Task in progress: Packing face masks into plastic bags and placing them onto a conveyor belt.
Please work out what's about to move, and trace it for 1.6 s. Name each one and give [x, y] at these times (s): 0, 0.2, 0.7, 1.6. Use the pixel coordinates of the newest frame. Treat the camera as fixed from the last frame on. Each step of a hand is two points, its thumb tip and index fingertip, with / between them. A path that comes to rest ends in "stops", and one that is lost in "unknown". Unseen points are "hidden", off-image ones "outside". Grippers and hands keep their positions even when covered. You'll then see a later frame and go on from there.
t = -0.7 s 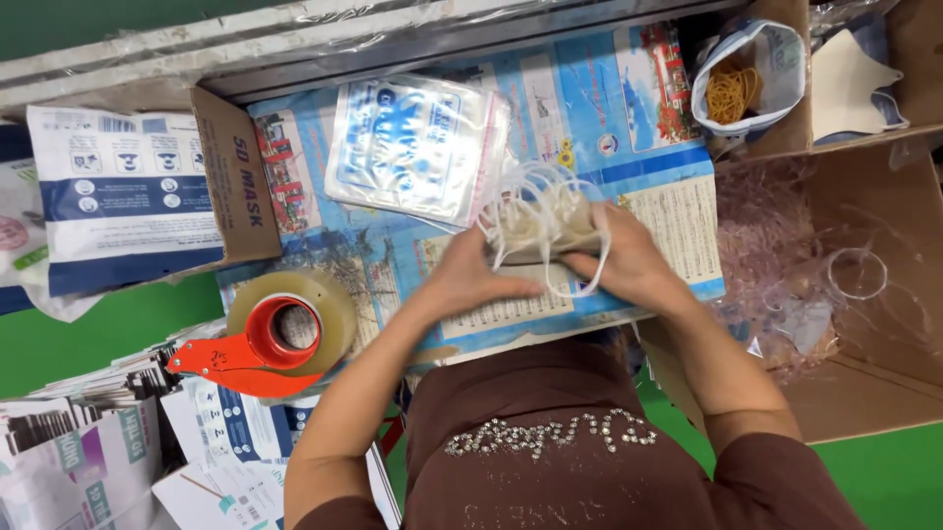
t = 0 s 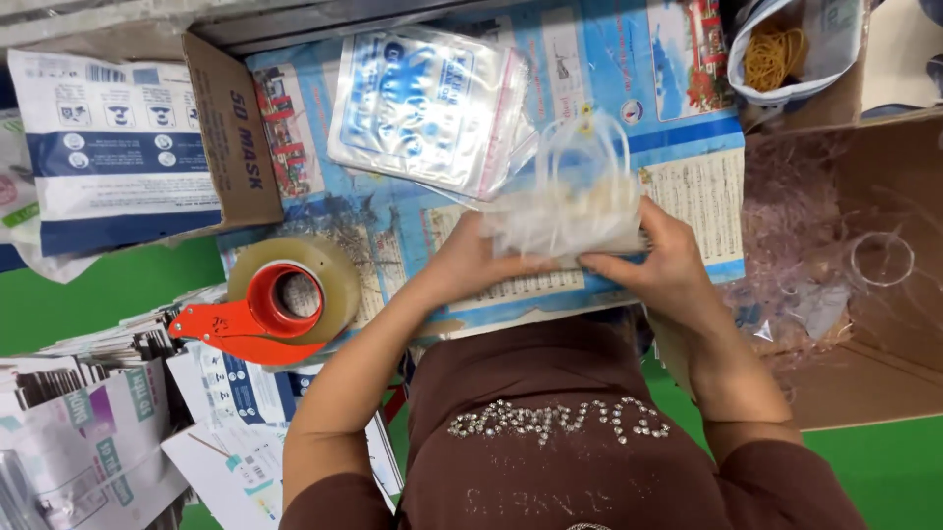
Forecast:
stack of beige face masks with white ear loops: [566, 224] [556, 269] [558, 284] [598, 135]
left hand: [542, 269]/[550, 234] [549, 268]/[551, 222] [541, 287]/[552, 254] [469, 141]/[451, 110]
right hand: [584, 262]/[597, 204] [555, 269]/[560, 212] [554, 261]/[554, 221] [571, 159]/[566, 135]

